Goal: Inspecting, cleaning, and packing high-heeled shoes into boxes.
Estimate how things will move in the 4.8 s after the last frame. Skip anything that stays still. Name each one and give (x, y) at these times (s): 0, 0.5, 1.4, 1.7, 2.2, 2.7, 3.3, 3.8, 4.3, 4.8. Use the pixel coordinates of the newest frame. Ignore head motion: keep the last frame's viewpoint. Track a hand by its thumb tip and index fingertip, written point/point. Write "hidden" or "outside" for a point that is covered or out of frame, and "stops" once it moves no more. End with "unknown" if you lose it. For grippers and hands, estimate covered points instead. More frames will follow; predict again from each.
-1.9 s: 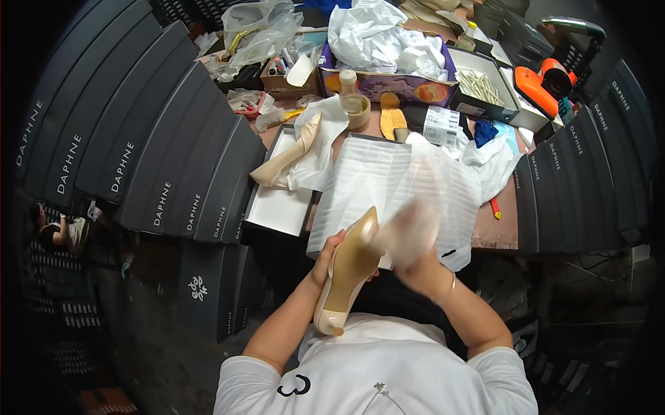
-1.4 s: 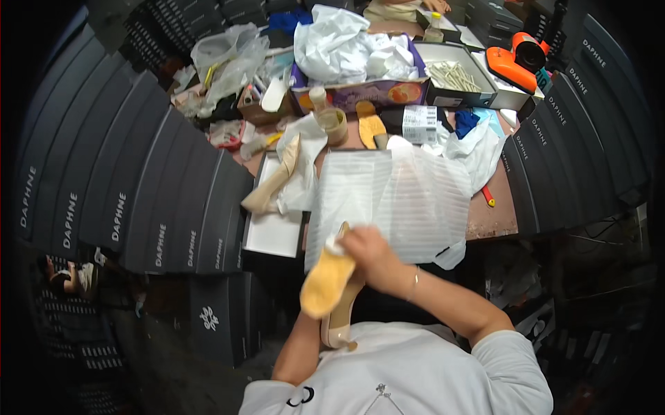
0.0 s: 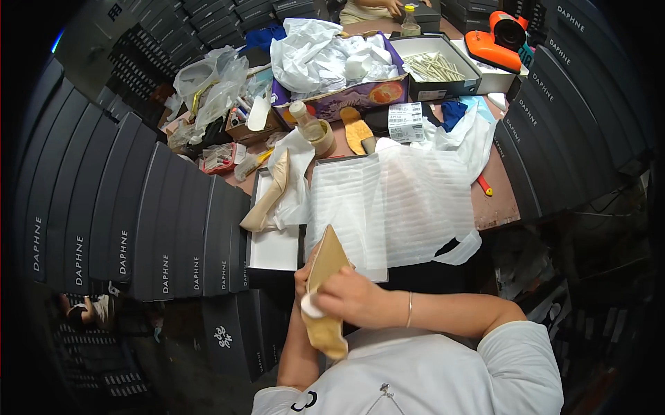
champagne satin high-heeled shoe: (326, 272) (317, 281) (323, 244) (314, 245) (315, 233) (318, 227) (510, 195) (512, 195) (440, 230) (401, 248)
yellow cleaning pad with white cloth: (323, 327) (337, 317) (408, 145) (389, 158) stops
white shoe dust bag: (470, 143) (470, 143) (470, 143) (470, 143) (470, 143) (470, 143) (463, 145) (459, 121) (323, 174) (342, 199)
left hand: (318, 257)/(333, 247) (290, 249)/(329, 243) (285, 210)/(326, 200) (263, 216)/(309, 203) (317, 244)/(331, 220) (324, 256)/(317, 233) (426, 173)/(432, 170) (431, 106)/(435, 103) (346, 209)/(344, 208) (350, 251)/(354, 241)
right hand: (328, 308)/(322, 302) (344, 300)/(333, 293) (429, 162)/(423, 145) (372, 252)/(366, 204) (372, 245)/(333, 266) (357, 274)/(352, 242) (500, 240)/(501, 218) (513, 252)/(505, 217) (474, 304)/(446, 260) (414, 244)/(393, 234)

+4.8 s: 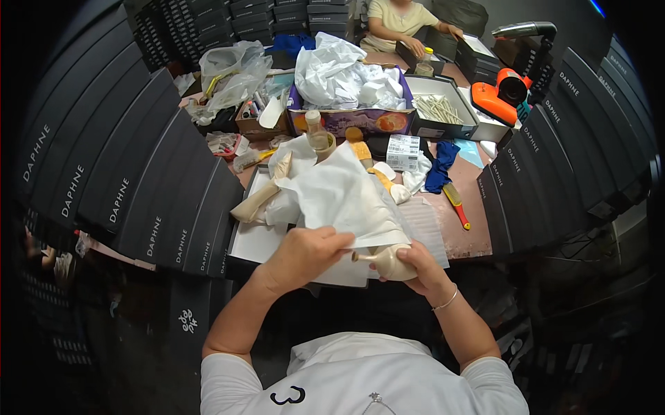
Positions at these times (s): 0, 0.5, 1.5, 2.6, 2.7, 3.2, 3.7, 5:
champagne satin high-heeled shoe: (262, 194) (262, 194) (270, 186) (401, 229) (402, 226) (369, 246) (362, 245) (304, 226)
white shoe dust bag: (343, 202) (367, 190) (484, 172) stops
white shoe dust bag: (285, 197) (285, 197) (285, 197) (253, 173) (242, 195) (265, 219) (264, 209) (297, 216)
left hand: (341, 251)/(347, 242) (355, 219)/(357, 206) (260, 212)/(250, 195) (227, 175)/(231, 172) (213, 166)/(217, 158) (242, 176)/(238, 161) (282, 245)/(283, 239) (315, 294)/(322, 280)
right hand: (400, 252)/(379, 244) (443, 272)/(403, 262) (418, 230)/(417, 213) (426, 284)/(395, 262) (430, 289)/(398, 263) (398, 303)/(379, 274) (401, 279)/(367, 266) (310, 261)/(305, 242)

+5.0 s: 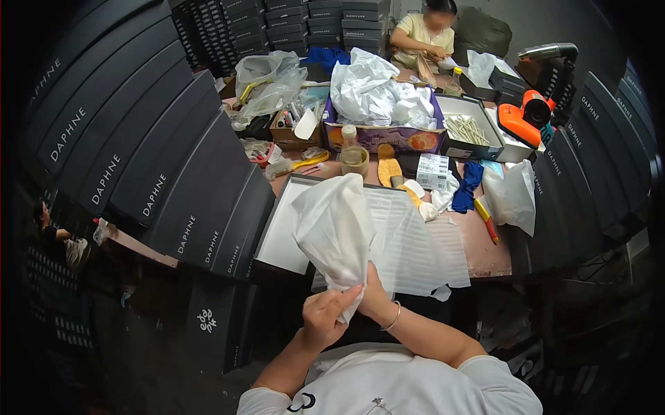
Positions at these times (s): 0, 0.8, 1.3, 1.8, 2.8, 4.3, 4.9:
champagne satin high-heeled shoe: (341, 237) (312, 217) (295, 205) (361, 230) hidden hidden hidden
white shoe dust bag: (510, 195) (510, 195) (510, 195) (510, 195) (510, 195) (287, 240) (378, 229)
white shoe dust bag: (335, 226) (349, 237) (281, 203) (355, 250) hidden hidden hidden
white foam wrapping sheet: (410, 244) (410, 244) (410, 244) (410, 244) (387, 231) (434, 221) (434, 221)
left hand: (348, 302)/(357, 288) (370, 340)/(373, 315) (326, 273)/(311, 256) (320, 283)/(329, 288) (369, 287)/(372, 277) (313, 282)/(312, 259) (390, 234)/(373, 224)

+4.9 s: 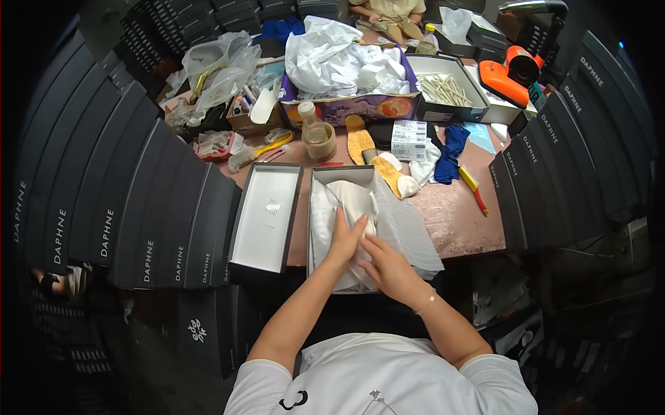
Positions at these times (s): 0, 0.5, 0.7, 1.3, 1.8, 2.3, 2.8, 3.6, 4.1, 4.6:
white foam wrapping sheet: (402, 230) (392, 216) (306, 232) (290, 246) hidden hidden hidden hidden hidden hidden
dark gray shoebox base: (345, 228) (345, 228) (345, 228) (345, 228) (343, 237) (359, 221) hidden hidden hidden hidden
dark gray shoebox lid with white lining: (266, 218) (266, 218) (266, 218) (257, 192) (342, 221) (339, 187) hidden hidden hidden hidden
left hand: (365, 215)/(347, 205) (328, 236)/(308, 211) (280, 244)/(271, 224) (241, 246)/(251, 232) (310, 221)/(309, 214) (284, 198)/(325, 179) (642, 179)/(620, 120) (312, 279)/(315, 250) (296, 260)/(299, 233) (287, 250)/(290, 228)
right hand: (364, 268)/(367, 245) (375, 233)/(380, 212) (331, 242)/(334, 209) (329, 231)/(343, 179) (361, 213)/(370, 217) (373, 268)/(387, 188) unknown

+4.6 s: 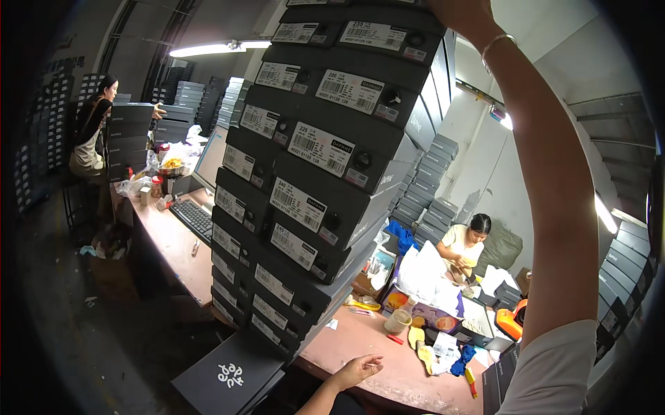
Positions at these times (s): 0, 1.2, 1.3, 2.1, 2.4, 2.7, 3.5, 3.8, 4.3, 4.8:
dark gray shoebox base: hidden hidden hidden hidden hidden hidden (448, 276) (360, 346) (363, 347) (355, 338)
dark gray shoebox lid with white lining: hidden hidden hidden hidden hidden hidden (455, 239) (365, 325) (375, 324) (361, 314)
dark gray Daphne shoebox: hidden hidden hidden hidden hidden hidden (430, 334) (356, 385) (360, 381) (348, 339)
dark gray Daphne shoebox: hidden hidden hidden outside (433, 24) (460, 50) (389, 356) (351, 389) (359, 393) (319, 361)
left hand: (370, 364)/(371, 354) (398, 378)/(397, 368) (398, 379)/(397, 369) (396, 378)/(396, 368) (395, 368)/(396, 354) (448, 253)/(432, 222) (369, 329)/(387, 321) (313, 344)/(320, 343) (315, 382)/(315, 379) (312, 335)/(294, 321)
right hand: outside (405, 57)/(403, 37) (404, 52)/(403, 32) (404, 9)/(399, 2) (455, 24)/(467, 20) (518, 77)/(527, 68) (437, 391)/(446, 377) (375, 410)/(373, 397) (394, 387)/(382, 387) (398, 351)/(390, 343)

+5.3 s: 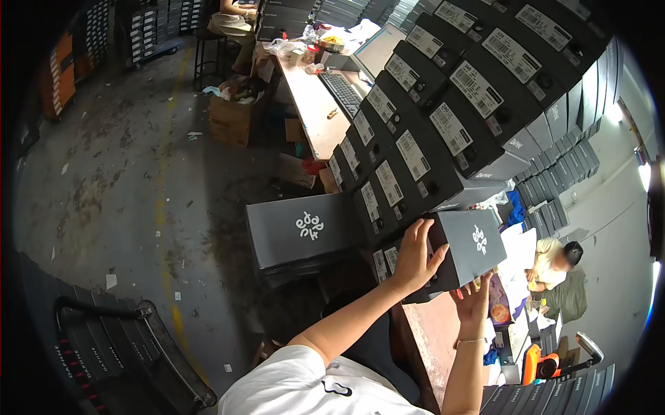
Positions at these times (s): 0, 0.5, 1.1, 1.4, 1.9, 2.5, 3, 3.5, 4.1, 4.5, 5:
dark gray shoebox base: (452, 257) (468, 299) (447, 353) (445, 344) (461, 339) stops
dark gray shoebox lid with white lining: (472, 245) (488, 288) (468, 343) (451, 338) (503, 248) (460, 257) stops
beige pointed high-heeled pump: hidden hidden hidden hidden (462, 335) (485, 354) (478, 367) stops
beige pointed high-heeled pump: hidden hidden hidden hidden (446, 322) (446, 322) (446, 322) (435, 328) (443, 319) (436, 329) (422, 336)
white foam wrapping sheet: hidden hidden hidden hidden (438, 353) (441, 347) (459, 339) (467, 336) stops
left hand: (445, 246)/(428, 217) (479, 297)/(469, 284) (461, 338)/(451, 326) (445, 326)/(435, 324) (486, 281)/(503, 261) (429, 353)/(431, 351) (459, 321)/(460, 320) (425, 333)/(436, 328) (455, 302)/(456, 320) (447, 322)/(445, 320) (442, 330)/(438, 327)
right hand: (490, 275)/(477, 267) (495, 329)/(483, 317) (472, 359)/(466, 353) (454, 362)/(450, 358) (463, 350)/(472, 343) (487, 358)/(490, 352) (447, 357)/(461, 346) (429, 345)/(445, 332) (441, 354)/(451, 344) (457, 329)/(461, 324) (441, 337)/(449, 331)

